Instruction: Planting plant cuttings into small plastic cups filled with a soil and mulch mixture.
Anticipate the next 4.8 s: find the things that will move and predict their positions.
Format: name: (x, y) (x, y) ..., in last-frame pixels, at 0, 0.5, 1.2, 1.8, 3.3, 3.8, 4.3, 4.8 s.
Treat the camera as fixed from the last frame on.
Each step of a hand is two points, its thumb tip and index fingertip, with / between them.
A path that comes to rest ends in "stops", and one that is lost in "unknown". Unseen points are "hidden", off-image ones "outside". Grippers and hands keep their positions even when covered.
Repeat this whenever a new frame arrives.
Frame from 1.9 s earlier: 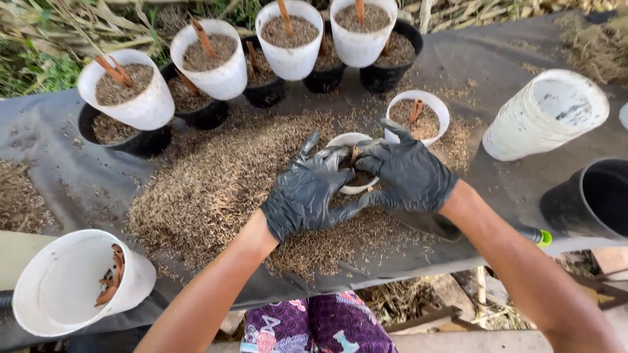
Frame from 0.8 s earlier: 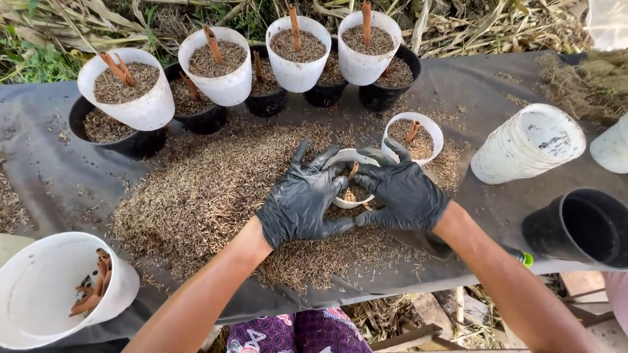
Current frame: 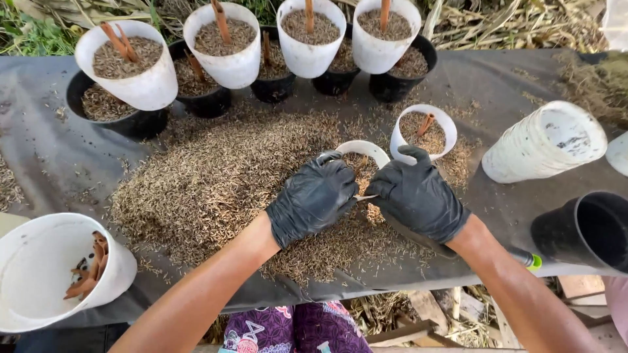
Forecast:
left hand: (341, 186)/(352, 178) (368, 198)/(367, 178) (358, 202)/(346, 182) (365, 200)/(361, 158) (373, 226)/(371, 188) (365, 211)/(364, 167) (362, 208)/(356, 174) (363, 158)/(370, 132)
right hand: (366, 207)/(372, 189) (362, 204)/(370, 190) (365, 213)/(367, 169) (354, 215)/(356, 165) (355, 223)/(359, 180) (347, 218)/(353, 168) (369, 220)/(369, 173) (352, 223)/(359, 177)

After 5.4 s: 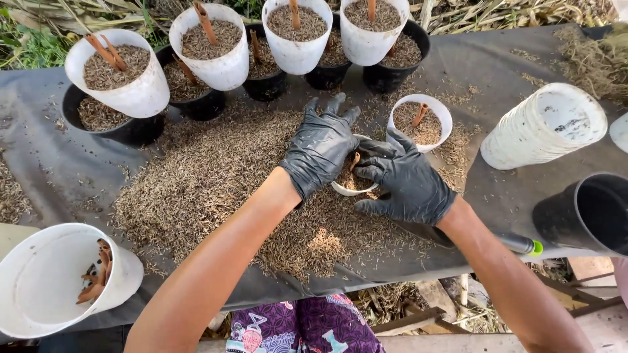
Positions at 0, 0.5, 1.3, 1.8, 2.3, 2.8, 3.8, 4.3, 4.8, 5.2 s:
left hand: (363, 149)/(359, 121) (349, 150)/(343, 143) (342, 144)/(340, 143) outside (255, 7)/outside (350, 185)/(346, 165) (291, 268)/(285, 251) (308, 255)/(296, 218) (330, 231)/(303, 200) (325, 251)/(310, 218)
right hand: (350, 208)/(350, 169) (353, 209)/(355, 167) (356, 210)/(350, 166) (357, 210)/(356, 172) (360, 209)/(355, 167) (355, 211)/(353, 158) (330, 238)/(326, 209) (326, 237)/(319, 231) (352, 214)/(342, 197) (385, 155)/(379, 143)

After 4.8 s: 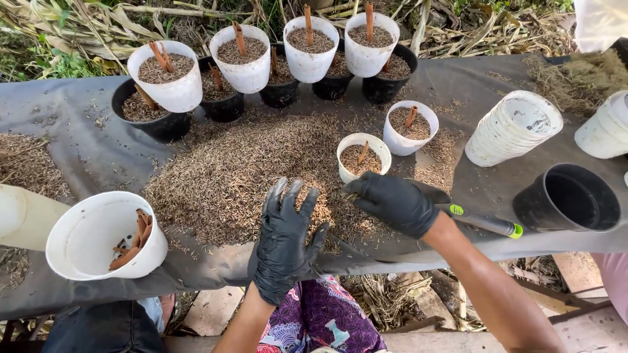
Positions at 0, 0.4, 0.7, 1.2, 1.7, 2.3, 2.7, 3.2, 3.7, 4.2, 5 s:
left hand: (337, 205)/(314, 178) (332, 226)/(319, 194) (328, 231)/(317, 198) (329, 232)/(313, 201) (362, 197)/(354, 150) (352, 194)/(363, 148) (361, 181)/(362, 141) (334, 174)/(328, 154) (293, 229)/(293, 214) (299, 235)/(279, 220) (317, 264)/(292, 232)
right hand: (354, 200)/(345, 185) (382, 148)/(377, 139) (369, 144)/(359, 134) (374, 137)/(362, 123) (368, 187)/(361, 148) (375, 197)/(373, 160) (383, 187)/(360, 153) (361, 213)/(357, 190) (347, 207)/(339, 207) (327, 197)/(338, 202) (364, 162)/(372, 175)

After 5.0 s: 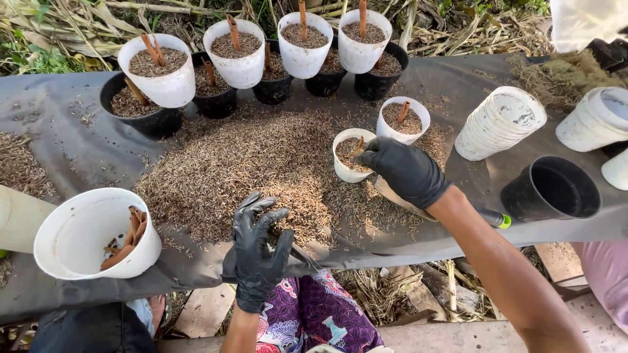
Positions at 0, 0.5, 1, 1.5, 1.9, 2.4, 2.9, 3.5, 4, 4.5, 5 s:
left hand: (312, 258)/(287, 226) (283, 228)/(278, 211) (286, 218)/(280, 202) (331, 171)/(333, 159) (325, 171)/(327, 160) (328, 166)/(329, 156) (334, 159)/(334, 149) (330, 166)/(329, 154) (341, 169)/(339, 156) (341, 167)/(339, 154) (344, 163)/(341, 150)
right hand: (357, 156)/(365, 169) (366, 159)/(353, 159) (363, 147)/(357, 147) (367, 182)/(373, 164) (366, 190)/(368, 160) (361, 194)/(355, 161) (358, 186)/(353, 147) (360, 190)/(368, 167) (355, 194)/(362, 172) (357, 188)/(360, 166) (356, 188)/(355, 159)

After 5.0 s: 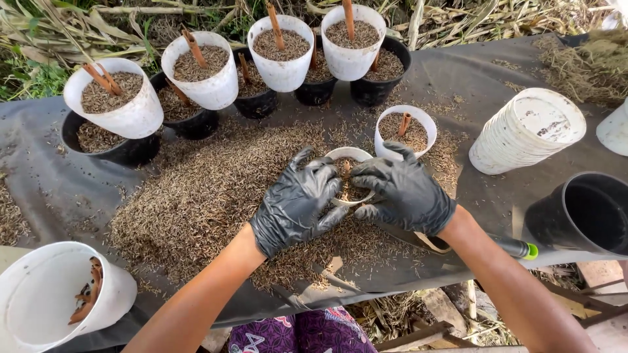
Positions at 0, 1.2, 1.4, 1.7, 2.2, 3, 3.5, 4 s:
left hand: (336, 192)/(334, 174) (344, 188)/(340, 170) (341, 194)/(338, 175) (345, 195)/(340, 176) (320, 214)/(319, 191) (284, 282)/(284, 250) (275, 291)/(273, 254) (285, 284)/(265, 240)
right hand: (353, 217)/(352, 182) (360, 219)/(358, 175) (357, 227)/(356, 181) (357, 228)/(359, 187) (364, 256)/(361, 230) (314, 262)/(313, 246) (358, 210)/(351, 200) (358, 156)/(356, 148)

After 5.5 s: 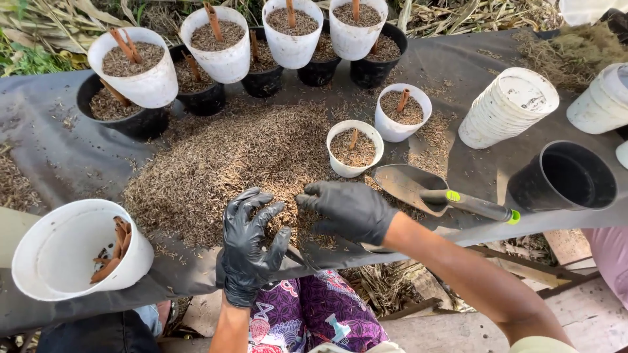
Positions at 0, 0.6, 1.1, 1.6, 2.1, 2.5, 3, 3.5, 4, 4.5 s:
left hand: (287, 235)/(279, 206) (285, 238)/(284, 209) (295, 243)/(290, 207) (372, 169)/(348, 139) (358, 158)/(344, 136) (372, 185)/(365, 160) (370, 178)/(352, 163) (357, 164)/(339, 139) (362, 172)/(357, 134) (359, 157)/(352, 128)
right hand: (318, 221)/(301, 198) (385, 158)/(381, 143) (364, 120)/(356, 113) (353, 139)/(347, 130) (361, 134)/(353, 137) (361, 158)/(355, 156) (367, 172)/(351, 161) (365, 167)/(360, 151) (355, 170)/(350, 140) (354, 165)/(345, 132)

